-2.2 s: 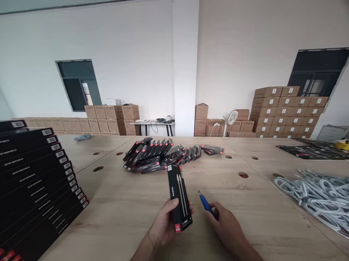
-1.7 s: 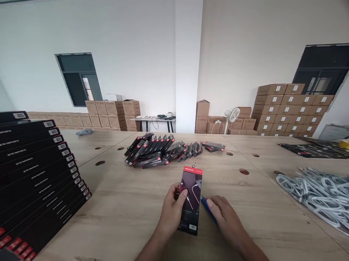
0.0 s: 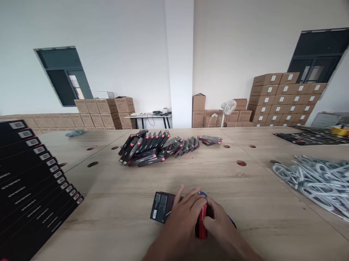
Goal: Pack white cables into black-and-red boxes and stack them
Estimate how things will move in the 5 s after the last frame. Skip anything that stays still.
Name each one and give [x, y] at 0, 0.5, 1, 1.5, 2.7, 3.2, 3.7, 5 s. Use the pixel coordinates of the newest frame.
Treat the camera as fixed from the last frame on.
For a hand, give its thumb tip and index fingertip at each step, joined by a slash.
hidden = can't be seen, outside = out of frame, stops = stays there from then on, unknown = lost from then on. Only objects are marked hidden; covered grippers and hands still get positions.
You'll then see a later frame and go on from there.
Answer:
black-and-red cable box: [179, 211] [180, 211] [170, 205] [164, 204] [158, 215] [169, 213] [188, 214] [198, 218]
coiled white cable: hidden hidden hidden [199, 198] [294, 192] stops
left hand: [202, 230]/[213, 203] [198, 229]/[209, 202] [190, 209]/[197, 190] [184, 207]/[190, 182] [181, 215]/[184, 186] [191, 217]/[193, 180] [202, 235]/[205, 198] [187, 203]/[192, 198]
right hand: [204, 220]/[199, 210] [208, 217]/[204, 212] [208, 208]/[196, 201] [212, 191]/[214, 193] [234, 177]/[235, 170] [201, 200]/[195, 191] [209, 203]/[205, 205] [215, 213]/[210, 204]

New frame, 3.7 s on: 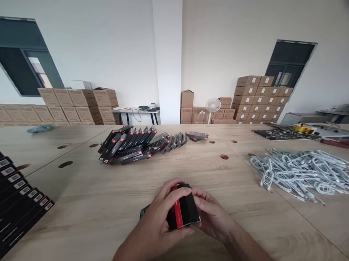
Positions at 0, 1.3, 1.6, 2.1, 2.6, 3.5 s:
black-and-red cable box: [173, 210] [185, 211] [187, 218] stops
left hand: [187, 228]/[190, 193] [172, 199]/[177, 193] [173, 206]/[179, 197] [170, 207]/[180, 203] [167, 211]/[178, 207] [164, 216]/[180, 207]
right hand: [194, 197]/[190, 199] [199, 206]/[195, 198] [202, 208]/[204, 206] [202, 207]/[196, 204] [202, 212]/[192, 210] [203, 211]/[192, 210]

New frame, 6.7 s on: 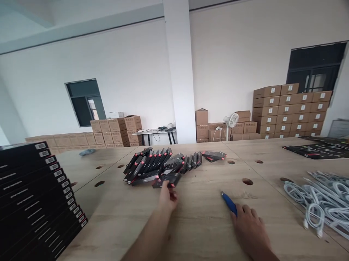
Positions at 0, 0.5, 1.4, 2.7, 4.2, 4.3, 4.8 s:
blue utility knife: [231, 206] [240, 201] [203, 232] [212, 222] [202, 218] [201, 220] [201, 232]
black-and-red cable box: hidden [183, 208] [180, 209] [193, 217] [177, 201] [176, 201] [179, 205]
right hand: [233, 211]/[233, 209] [238, 205]/[240, 201] [207, 241]/[201, 226] [212, 231]/[209, 217] [203, 230]/[204, 220] [203, 236]/[202, 224] [201, 249]/[198, 238]

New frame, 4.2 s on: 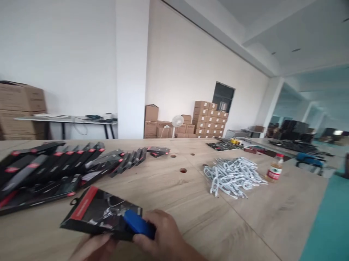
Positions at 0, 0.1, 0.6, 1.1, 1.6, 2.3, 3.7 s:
blue utility knife: [139, 225] [136, 228] [131, 246] [171, 207] [171, 209] [150, 237] [183, 213]
black-and-red cable box: [103, 217] [102, 217] [106, 221] [126, 226] [124, 218] [126, 217] [154, 255]
right hand: [138, 239]/[140, 226] [136, 246]/[137, 232] outside/[129, 253] [165, 202]/[165, 208] [172, 214]/[173, 211] [144, 236]/[145, 240] [184, 184]/[188, 196]

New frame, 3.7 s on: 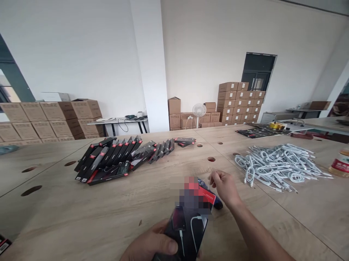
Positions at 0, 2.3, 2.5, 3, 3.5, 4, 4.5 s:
black-and-red cable box: [188, 223] [159, 210] [152, 209] [148, 211] [154, 210] [153, 209] [141, 213]
left hand: [176, 251]/[192, 234] [187, 216]/[177, 182] [182, 215]/[175, 188] [174, 220]/[180, 201] [176, 222]/[182, 199] [176, 219]/[182, 198] [162, 210]/[168, 192]
right hand: [210, 170]/[215, 181] outside [195, 218]/[188, 201] [176, 222]/[170, 212] [181, 220]/[173, 209] [179, 213]/[174, 206] [172, 212]/[168, 197]

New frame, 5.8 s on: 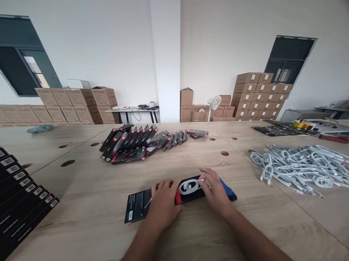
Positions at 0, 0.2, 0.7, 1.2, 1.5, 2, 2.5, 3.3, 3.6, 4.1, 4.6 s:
black-and-red cable box: [154, 201] [155, 201] [154, 202] [156, 200] [158, 198] [158, 199] [157, 202] [162, 192] [156, 195] [160, 191] [174, 189]
coiled white cable: [190, 186] [190, 186] [188, 186] [188, 190] [192, 186] [191, 186] [191, 184] outside hidden hidden hidden
left hand: [178, 203]/[182, 181] [180, 204]/[183, 182] [182, 185]/[184, 189] [188, 189]/[185, 197] [190, 186]/[189, 193] [187, 184]/[190, 178] [180, 186]/[189, 179] [184, 185]/[181, 172] [181, 187]/[180, 173] [178, 188]/[176, 165] [186, 196]/[194, 172]
right hand: [200, 180]/[197, 182] [201, 177]/[199, 181] [200, 182]/[197, 182] [196, 186]/[192, 186] [199, 179]/[196, 182] [199, 178]/[198, 181] [202, 176]/[200, 180] outside outside/[342, 178] [194, 175]/[187, 172] [195, 181]/[191, 184]

